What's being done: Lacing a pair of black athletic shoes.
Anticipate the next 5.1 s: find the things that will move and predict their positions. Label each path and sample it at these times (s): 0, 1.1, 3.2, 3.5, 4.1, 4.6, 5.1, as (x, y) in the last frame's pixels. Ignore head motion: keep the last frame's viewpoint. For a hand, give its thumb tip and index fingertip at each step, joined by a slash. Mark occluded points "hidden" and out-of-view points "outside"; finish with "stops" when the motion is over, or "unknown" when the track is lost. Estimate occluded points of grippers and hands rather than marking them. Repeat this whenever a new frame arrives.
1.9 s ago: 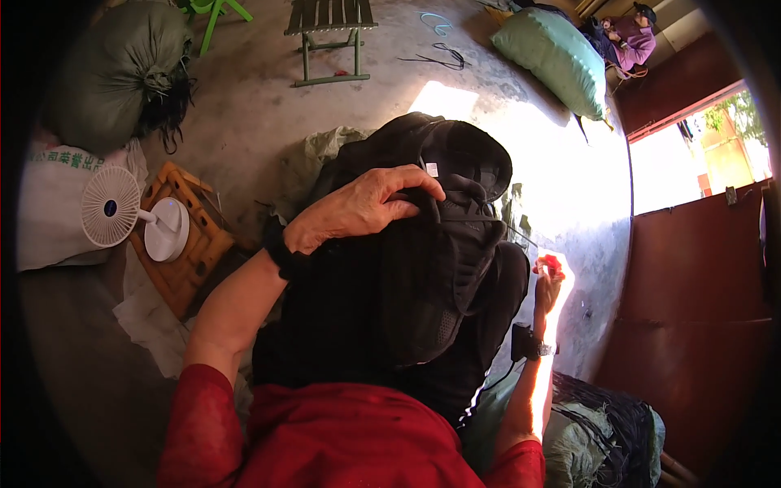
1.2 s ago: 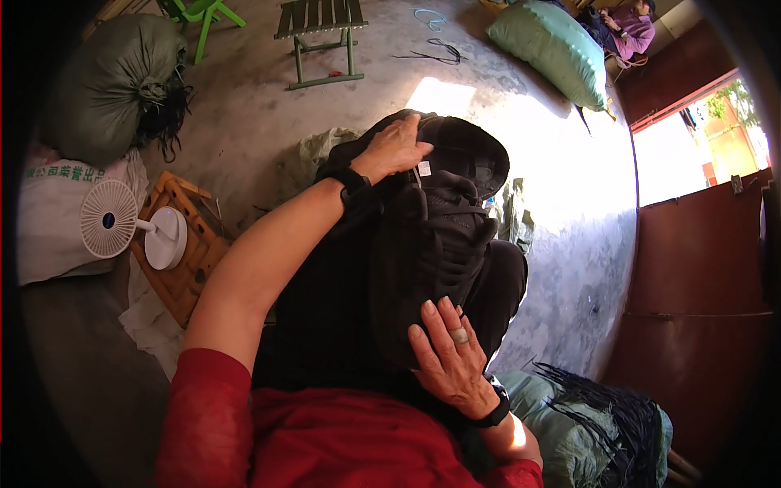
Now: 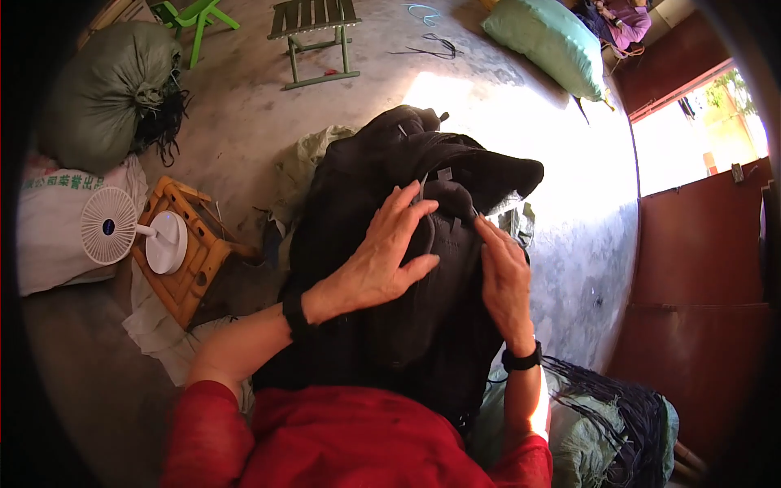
black shoelace: hidden hidden (418, 415) (494, 427) (567, 403) (523, 308) (498, 354)
left hand: (432, 263)/(435, 206) (380, 281)/(394, 237) (425, 449)/(465, 406) (422, 443)/(444, 431) (214, 304)/(229, 260) (159, 232)/(164, 220) (144, 271)/(145, 257)
right hand: (493, 244)/(486, 227) (432, 369)/(442, 364) (434, 428)/(423, 415) (506, 432)/(521, 421) (588, 416)/(564, 415) (617, 311)/(614, 303) (642, 340)/(643, 337)

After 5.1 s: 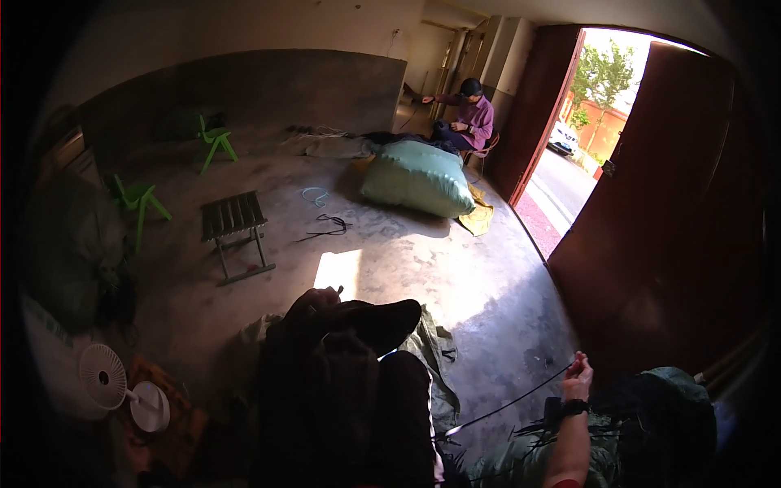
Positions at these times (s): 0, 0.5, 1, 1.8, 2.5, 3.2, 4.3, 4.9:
black shoelace: (445, 433) (461, 455) hidden hidden (356, 411) (363, 407) stops
left hand: (128, 428)/(127, 416) (125, 434)/(129, 432) (350, 467)/(369, 454) (243, 392)/(259, 379) (337, 410)/(336, 401) (349, 410)/(348, 404) stops
right hand: (587, 357)/(587, 354) (612, 360)/(611, 360) (353, 439)/(341, 435) (405, 438)/(396, 439) (380, 410)/(378, 403) (377, 407)/(381, 405) (372, 405)/(374, 408) (377, 408)/(381, 407)

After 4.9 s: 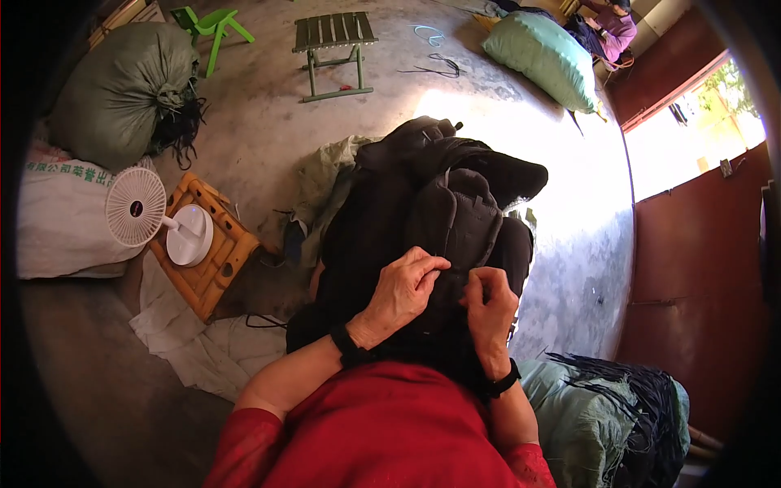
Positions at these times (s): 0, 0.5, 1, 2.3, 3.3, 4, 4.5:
black shoelace: (458, 271) (457, 267) (446, 266) (439, 263) (429, 264) stops
left hand: (436, 272)/(446, 264) (438, 272)/(447, 265) (435, 275)/(442, 266) (440, 273)/(442, 263) (238, 203)/(241, 207) (70, 310)/(73, 307) (83, 327)/(84, 320)
right hand: (470, 278)/(475, 277) (469, 272)/(468, 274) (465, 269)/(461, 278) (457, 264)/(458, 273) (595, 309)/(583, 296) (694, 350)/(692, 343) (682, 344)/(683, 335)

